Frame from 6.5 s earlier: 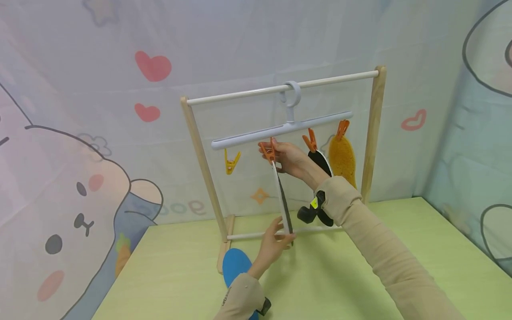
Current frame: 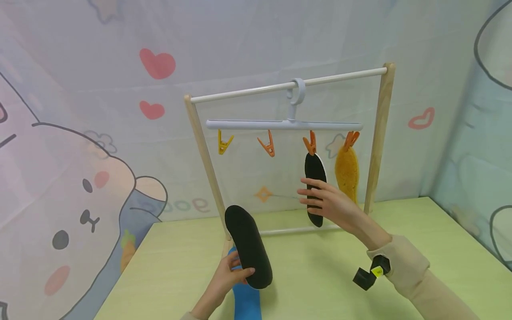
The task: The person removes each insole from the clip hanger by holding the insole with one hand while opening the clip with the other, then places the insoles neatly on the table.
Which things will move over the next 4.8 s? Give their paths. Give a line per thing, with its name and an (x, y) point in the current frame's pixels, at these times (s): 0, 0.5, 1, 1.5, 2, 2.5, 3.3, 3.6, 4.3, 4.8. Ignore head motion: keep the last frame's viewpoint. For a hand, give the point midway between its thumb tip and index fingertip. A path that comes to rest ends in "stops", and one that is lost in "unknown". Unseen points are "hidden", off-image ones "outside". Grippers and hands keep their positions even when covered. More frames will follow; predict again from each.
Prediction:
black insole with white underside: (249, 247) (244, 256) (239, 270) (240, 281) (243, 286) (244, 290) stops
left hand: (251, 253) (243, 258) (239, 268) (239, 275) (238, 282) (238, 291) (237, 294) (235, 295) (230, 298) (225, 289)
right hand: (301, 182) (305, 186) (307, 189) (307, 191) (307, 193) (308, 195) (308, 199) (308, 199) (310, 201) (311, 203)

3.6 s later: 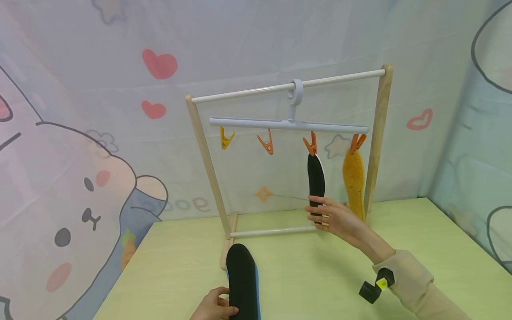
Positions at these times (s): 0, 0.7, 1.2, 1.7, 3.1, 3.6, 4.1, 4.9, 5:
left hand: (234, 293) (229, 296) (224, 287) (230, 281) (252, 246) (260, 230) (263, 215) (277, 203) (279, 202)
right hand: (307, 199) (309, 201) (310, 202) (313, 202) (325, 198) (326, 195) (325, 189) (322, 178) (321, 176)

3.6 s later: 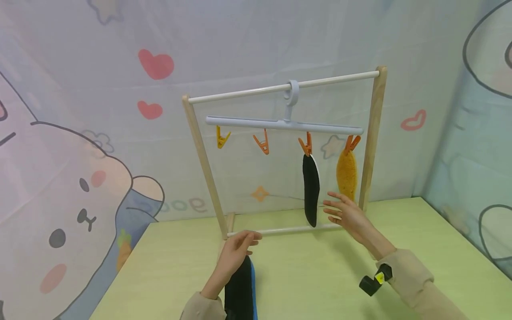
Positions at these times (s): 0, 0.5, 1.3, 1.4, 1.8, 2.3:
left hand: (257, 230) (260, 215) (274, 203) (275, 202) (281, 204) (284, 210)
right hand: (322, 194) (321, 189) (318, 178) (318, 176) (314, 169) (309, 157)

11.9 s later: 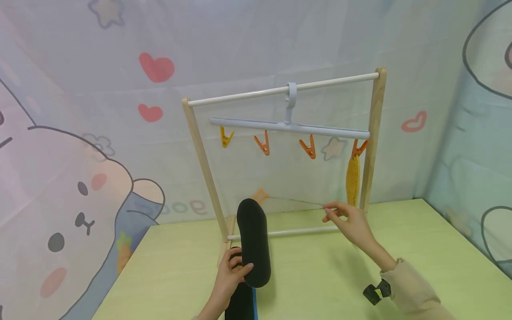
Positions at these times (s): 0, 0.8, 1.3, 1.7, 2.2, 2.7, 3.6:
black insole with white underside: (254, 243) (242, 256) (233, 264) (233, 271) (235, 278) (237, 281) (239, 283)
left hand: (247, 249) (232, 259) (222, 266) (222, 270) (223, 274) (226, 279) (229, 291)
right hand: (319, 207) (325, 225) (330, 226) (333, 225) (335, 225) (333, 228) (332, 230)

